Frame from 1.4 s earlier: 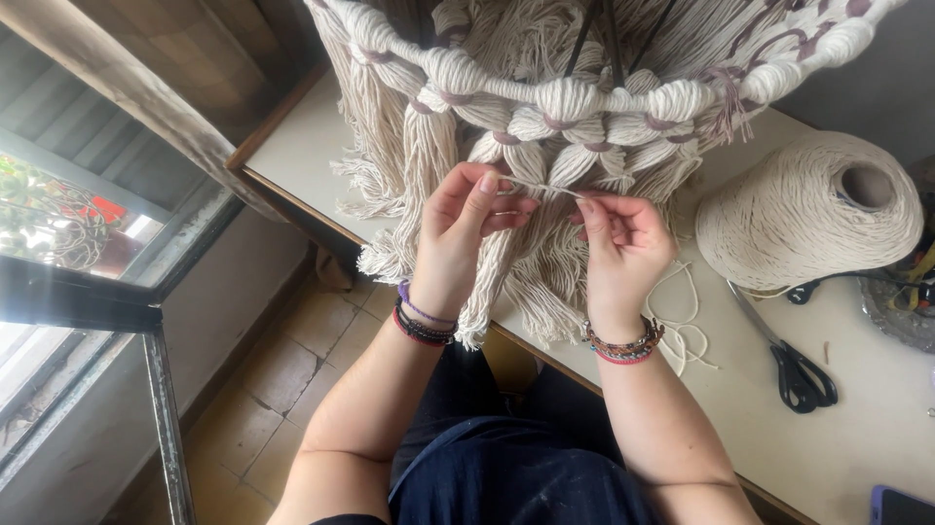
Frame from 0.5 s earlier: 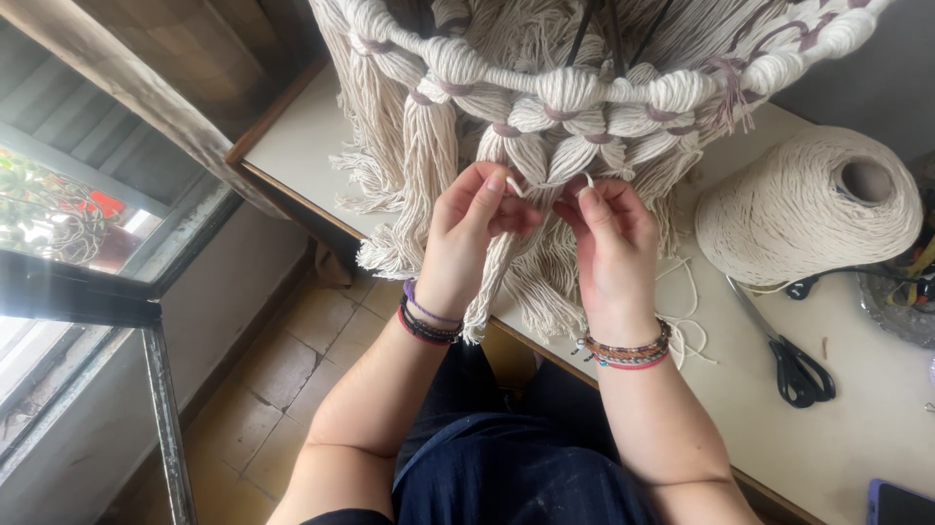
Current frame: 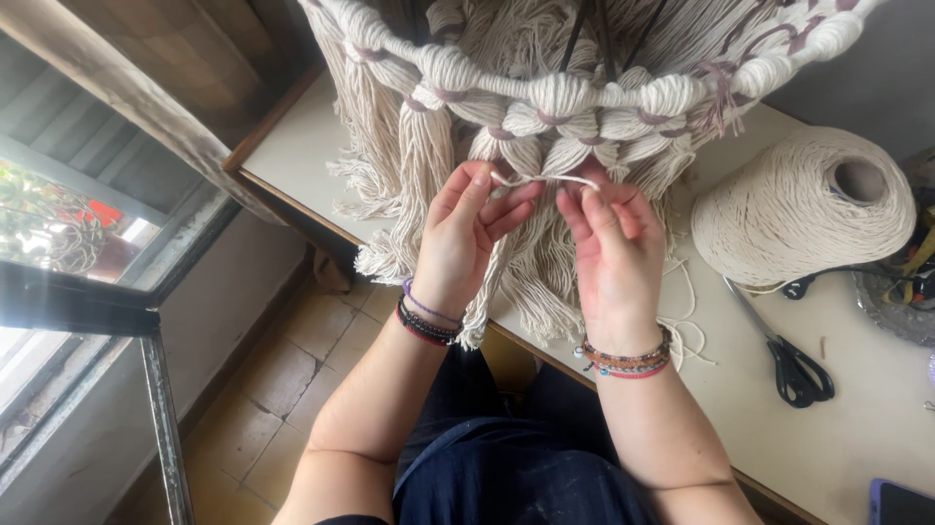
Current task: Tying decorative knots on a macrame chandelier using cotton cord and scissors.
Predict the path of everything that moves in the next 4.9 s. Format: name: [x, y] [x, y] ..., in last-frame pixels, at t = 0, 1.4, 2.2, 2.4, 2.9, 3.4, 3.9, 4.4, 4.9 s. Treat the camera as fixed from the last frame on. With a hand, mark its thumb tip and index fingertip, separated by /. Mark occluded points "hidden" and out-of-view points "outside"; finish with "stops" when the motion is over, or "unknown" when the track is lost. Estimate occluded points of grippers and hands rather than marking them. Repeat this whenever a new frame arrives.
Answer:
short cotton cord piece: [542, 178] [551, 188] [545, 187] [544, 184] [548, 185] [548, 184] [544, 179] [552, 187] [578, 211]
left hand: [482, 174]/[494, 179] [451, 171]/[471, 188] [519, 188]/[502, 190] [521, 182]/[497, 197] [519, 185]/[502, 199] [510, 190]/[500, 196] [505, 182]/[488, 195] [547, 230]/[536, 239] [589, 216]/[565, 190]
right hand: [595, 191]/[600, 199] [656, 173]/[631, 207] [565, 196]/[591, 208] [570, 190]/[604, 211] [568, 196]/[602, 222] [591, 200]/[576, 210] [585, 201]/[584, 206] [559, 195]/[539, 201] [572, 202]/[553, 215]

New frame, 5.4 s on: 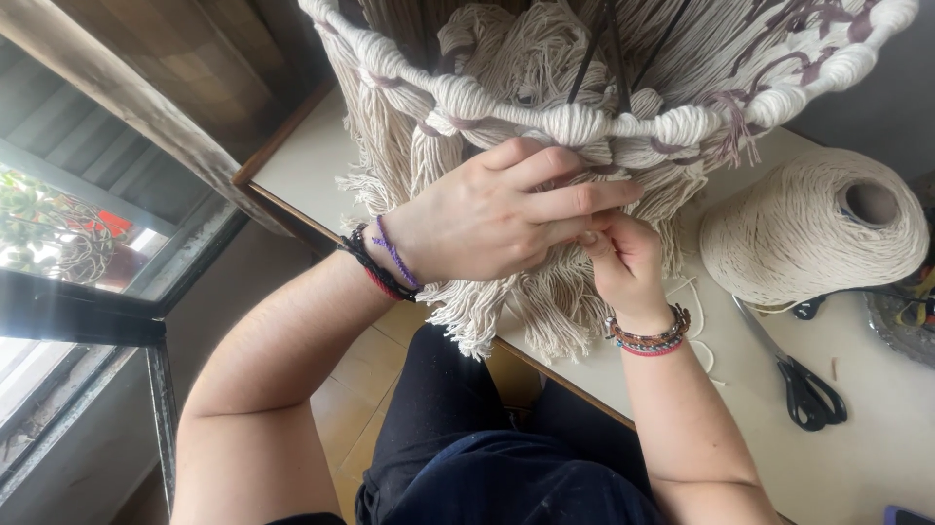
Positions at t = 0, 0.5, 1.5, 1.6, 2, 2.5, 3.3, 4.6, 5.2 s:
macrame chandelier: [561, 160] [561, 160] [561, 160] [561, 160] [561, 160] [561, 160] [561, 160] [572, 158] [575, 148]
short cotton cord piece: [587, 235] [578, 228] [572, 226] [572, 221] [573, 220] [551, 206] hidden hidden hidden
left hand: [570, 231]/[610, 218] [580, 229]/[613, 201] [562, 215]/[571, 202] [555, 215]/[574, 196] [549, 218]/[559, 196] [485, 210]/[481, 203] [499, 204]/[512, 207] [578, 123]/[594, 74] [598, 206]/[578, 167]
right hand: [585, 228]/[575, 236] [589, 226]/[573, 227] [584, 222]/[570, 222] [585, 222]/[574, 215] [583, 225]/[570, 215] [618, 208]/[595, 209] [622, 221]/[630, 232] [600, 224]/[611, 248] [613, 198]/[641, 172]

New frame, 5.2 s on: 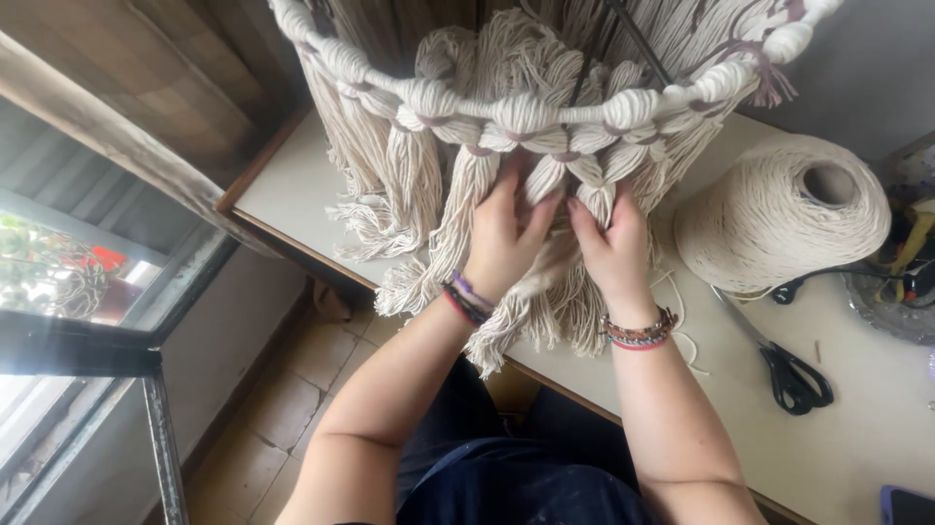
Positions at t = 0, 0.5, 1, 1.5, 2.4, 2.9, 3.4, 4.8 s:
macrame chandelier: [529, 153] [525, 153] [519, 158] [496, 157] [511, 158] [504, 159] [516, 157] [514, 159]
left hand: [551, 207]/[530, 171] [466, 229]/[434, 181] [478, 216]/[479, 200] [459, 212]/[451, 190] [373, 257]/[364, 231] [495, 235]/[482, 192] [505, 230]/[479, 200] [472, 224]/[489, 238]
right hand: [569, 198]/[595, 172] [538, 260]/[563, 218] [479, 225]/[507, 190] [457, 197]/[489, 174] [535, 259]/[542, 259] [537, 281]/[526, 311] [505, 233]/[527, 189] [650, 224]/[633, 258]

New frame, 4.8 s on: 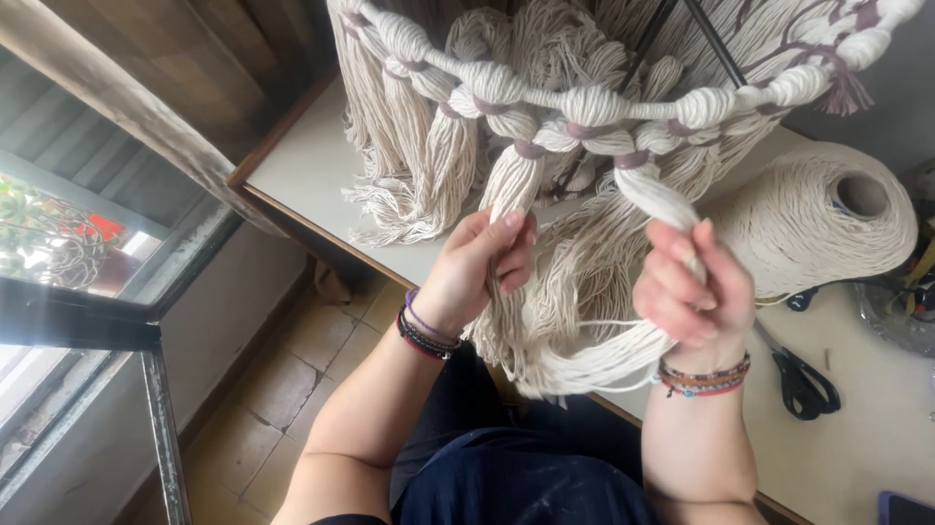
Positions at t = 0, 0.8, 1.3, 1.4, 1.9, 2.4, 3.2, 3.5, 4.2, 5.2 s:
macrame chandelier: [570, 149] [565, 149] [549, 151] [546, 148] [541, 150] [546, 147] [561, 147] stops
short cotton cord piece: hidden [679, 288] [679, 288] [679, 288] [698, 292] [767, 268] [612, 208] [626, 187] [606, 211] [622, 202]
left hand: [518, 213]/[532, 229] [587, 218]/[562, 212] [571, 226]/[574, 249] [566, 232]/[560, 248] [581, 247]/[570, 257] [592, 255]/[582, 255] [557, 251]/[526, 216] [497, 224]/[497, 211] [493, 246]/[503, 210] [560, 185]/[565, 167]
right hand: [704, 225]/[685, 258] [544, 240]/[548, 247] [599, 329]/[601, 309] [602, 338]/[601, 313] [708, 302]/[715, 303] [785, 258]/[785, 260] [617, 208]/[619, 213] [644, 192]/[649, 193] [621, 216]/[631, 214] [637, 208]/[648, 202]

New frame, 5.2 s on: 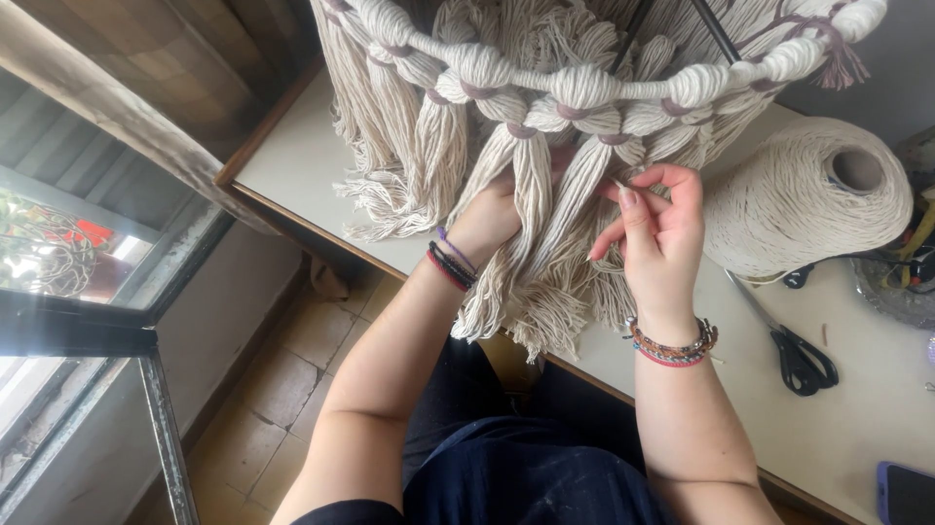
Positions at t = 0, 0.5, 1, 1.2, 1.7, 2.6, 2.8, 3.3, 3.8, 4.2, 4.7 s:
macrame chandelier: [562, 134] [563, 134] [561, 135] [542, 138] [540, 138] [549, 133] [558, 134] stops
short cotton cord piece: [619, 187] [624, 216] [637, 194] [669, 232] [704, 324] stops
short cotton cord piece: [714, 325] [714, 325] [714, 325] [714, 325] [714, 325] [690, 252] [626, 218] [599, 207] [600, 194] [554, 182] [580, 182]
left hand: [557, 172]/[560, 153] [565, 170]/[566, 157] [552, 181]/[552, 176] [547, 179]/[585, 182] [541, 194]/[592, 214] [566, 199]/[608, 219] [568, 204]/[595, 232] [571, 214]/[581, 202] [504, 198]/[505, 191] [490, 182]/[487, 194] [518, 197]/[537, 203]
right hand: [636, 192]/[646, 186] [688, 175]/[618, 185] [678, 206]/[679, 198] [744, 247]/[743, 241] [711, 303]/[720, 300] [692, 252]/[689, 245] [617, 217]/[626, 208] [607, 209]/[612, 194] [616, 199]/[629, 199] [642, 187]/[656, 188] [666, 165]/[683, 172]

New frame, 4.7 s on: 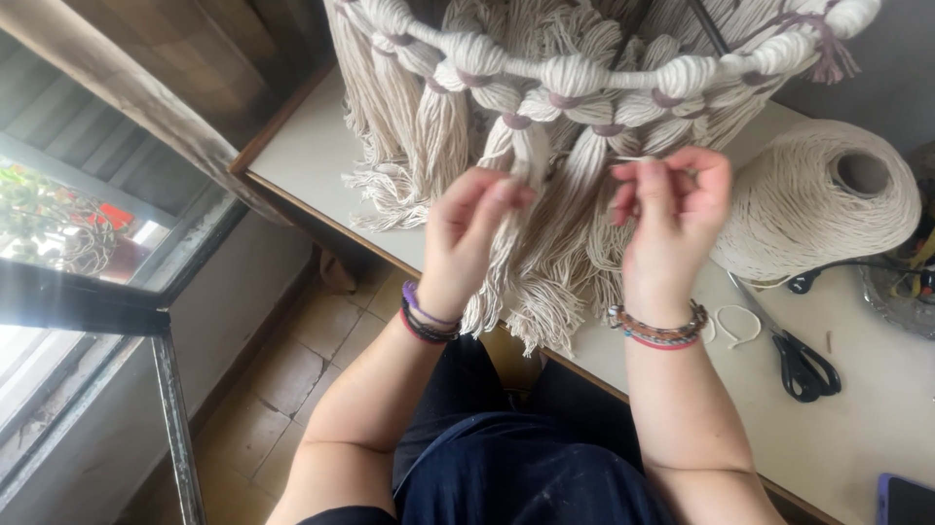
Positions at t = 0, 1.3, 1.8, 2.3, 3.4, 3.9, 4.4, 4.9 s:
short cotton cord piece: [570, 169] [545, 187] [549, 176] [562, 181] [540, 180] [541, 170] [552, 164] [555, 162]
left hand: [509, 180]/[527, 188] [567, 210]/[576, 207] [557, 222]/[565, 217] [548, 166]/[553, 137] [554, 197]/[543, 192] [506, 166]/[523, 178] [517, 161]/[528, 177] [524, 163]/[532, 174]
right hand: [655, 156]/[672, 163] [574, 199]/[588, 194] [575, 180]/[571, 188] [579, 179]/[577, 180] [566, 186]/[559, 183] [576, 182]/[576, 179] [588, 168]/[588, 165] [605, 166]/[605, 151]

